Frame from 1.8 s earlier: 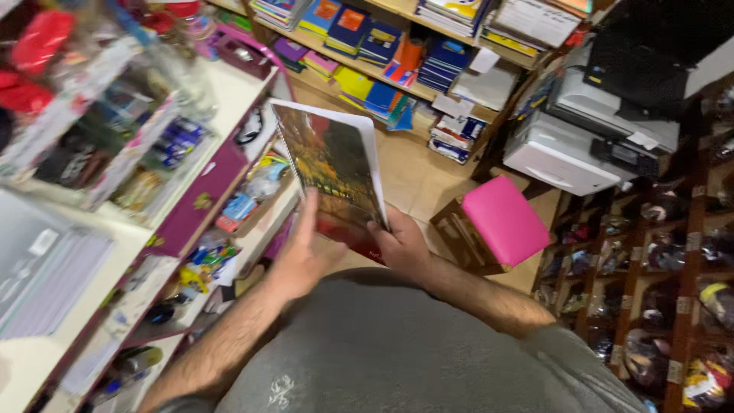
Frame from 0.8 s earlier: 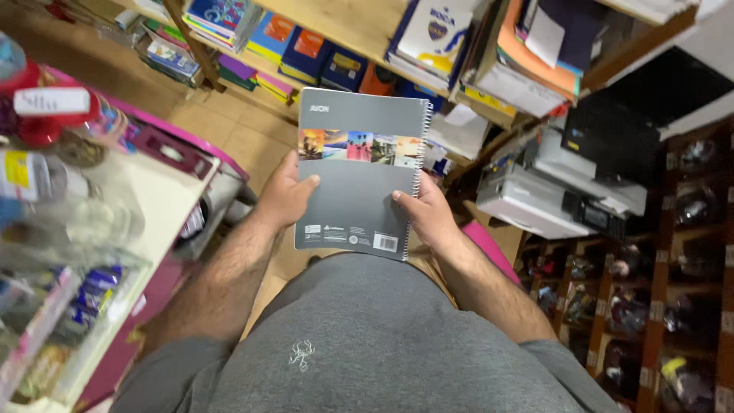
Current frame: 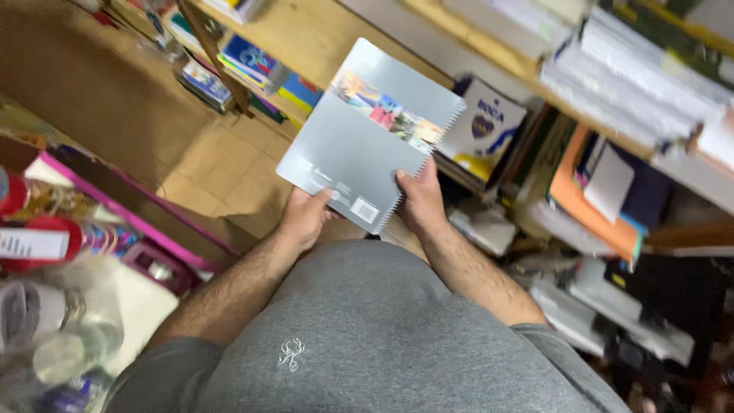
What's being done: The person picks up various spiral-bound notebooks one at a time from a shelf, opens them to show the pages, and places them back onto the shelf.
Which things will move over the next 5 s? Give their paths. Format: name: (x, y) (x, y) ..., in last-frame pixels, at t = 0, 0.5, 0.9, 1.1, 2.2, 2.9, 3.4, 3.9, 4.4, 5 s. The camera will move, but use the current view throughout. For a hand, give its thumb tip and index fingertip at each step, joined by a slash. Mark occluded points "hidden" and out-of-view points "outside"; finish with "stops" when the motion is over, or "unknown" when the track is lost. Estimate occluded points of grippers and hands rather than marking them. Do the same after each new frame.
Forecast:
spiral notebook with autumn forest cover and gray back: (370, 135) (287, 57) (254, 18) outside outside outside outside outside outside hidden
left hand: (333, 189)/(328, 178) (263, 82)/(256, 77) (227, 24)/(223, 19) outside outside (228, 32)/(238, 32) (317, 144)/(320, 142) (250, 309)/(247, 304) outside outside
right hand: (396, 169)/(415, 146) (387, 113)/(379, 101) (364, 74)/(359, 65) (340, 62)/(334, 54) (313, 64)/(312, 67) (349, 76)/(343, 67) (386, 122)/(375, 119) (318, 252)/(305, 251) outside outside

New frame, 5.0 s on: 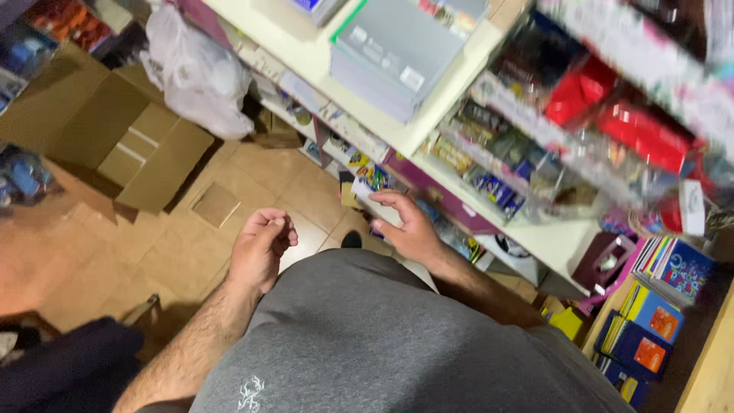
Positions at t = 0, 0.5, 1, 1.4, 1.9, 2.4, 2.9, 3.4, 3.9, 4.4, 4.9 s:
spiral notebook with waterfall cover and gray back: (409, 38) (409, 38) (409, 38) (438, 25) (400, 52) (404, 50) (401, 48) (395, 50) (397, 50) (350, 79) (367, 160)
left hand: (281, 221)/(281, 215) (323, 103)/(327, 83) (332, 82)/(352, 56) (356, 64)/(383, 50) (355, 40)/(361, 41) (357, 93)/(372, 71) (358, 83)/(375, 72) (286, 3)/outside (320, 54)/(321, 33) (289, 80)/(304, 74) (282, 143)/(313, 131)
right hand: (375, 223)/(375, 197) (378, 109)/(404, 71) (397, 83)/(429, 74) (423, 34)/(452, 8) (355, 98)/(377, 69) (387, 124)/(414, 100) (403, 121)/(418, 108) (407, 115)/(417, 101) (403, 121)/(414, 102) (359, 141)/(390, 128) (304, 223)/(324, 207)

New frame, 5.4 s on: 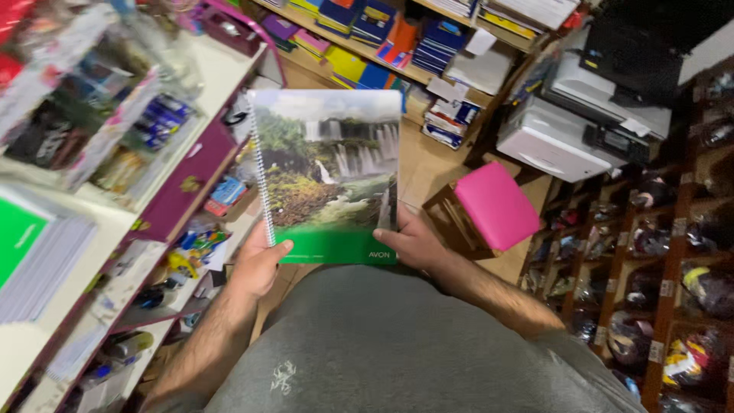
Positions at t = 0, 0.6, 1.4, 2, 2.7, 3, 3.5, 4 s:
spiral notebook with waterfall cover and gray back: (329, 176) (401, 84) outside outside outside outside outside outside
left hand: (290, 241)/(281, 212) (359, 155)/(356, 138) (327, 14)/(330, 8) outside outside outside outside outside
right hand: (374, 231)/(371, 215) (417, 124)/(427, 110) outside outside outside outside outside outside

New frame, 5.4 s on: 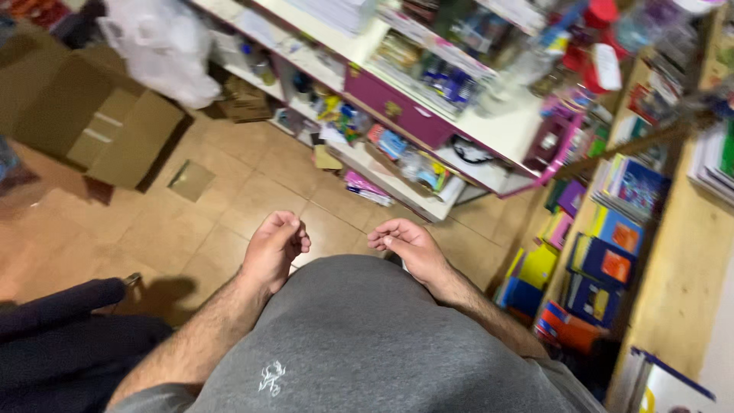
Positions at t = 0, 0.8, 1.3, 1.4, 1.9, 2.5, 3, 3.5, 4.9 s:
green Husares spiral notebook with white back: hidden outside outside outside outside outside outside outside (383, 132)
left hand: (299, 223)/(297, 223) (248, 68)/(245, 66) outside outside outside outside outside outside (288, 197)/(345, 166)
right hand: (385, 238)/(379, 228) (327, 65)/(329, 32) (319, 17)/outside (318, 8)/outside (333, 7)/outside (343, 18)/(369, 5) (345, 14)/(367, 8) (332, 28)/(350, 25) (245, 161)/(302, 159)

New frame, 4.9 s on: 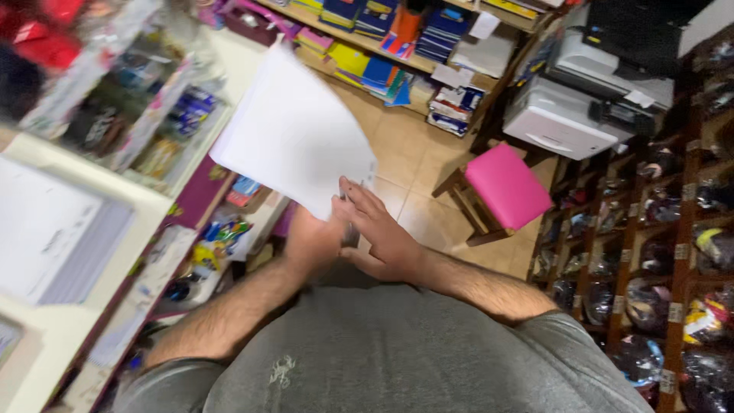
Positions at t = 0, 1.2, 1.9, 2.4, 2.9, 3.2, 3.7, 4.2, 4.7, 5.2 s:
green Husares spiral notebook with white back: (296, 135) (426, 2) outside outside outside outside outside stops
left hand: (364, 213)/(326, 173) (365, 36)/(370, 24) outside outside outside outside outside outside outside outside
right hand: (344, 245)/(336, 195) (446, 19)/outside outside outside outside outside outside outside outside outside

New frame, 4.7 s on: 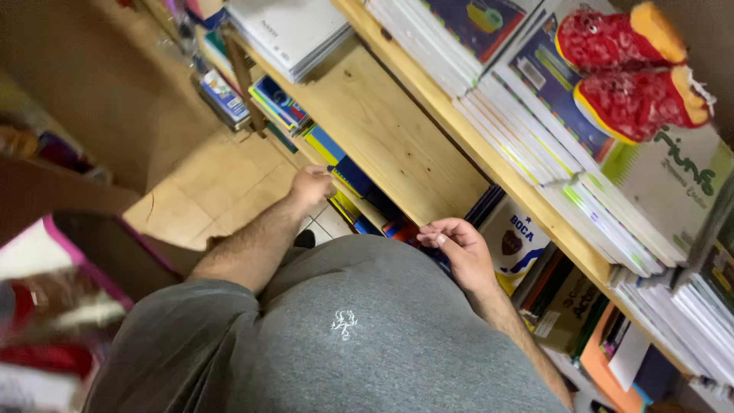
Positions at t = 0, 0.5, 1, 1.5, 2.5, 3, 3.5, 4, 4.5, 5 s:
left hand: (329, 178)/(320, 170) (360, 324)/(356, 311) outside outside outside outside outside outside outside outside
right hand: (437, 237)/(433, 223) (438, 315)/(429, 306) outside outside outside outside outside outside outside outside

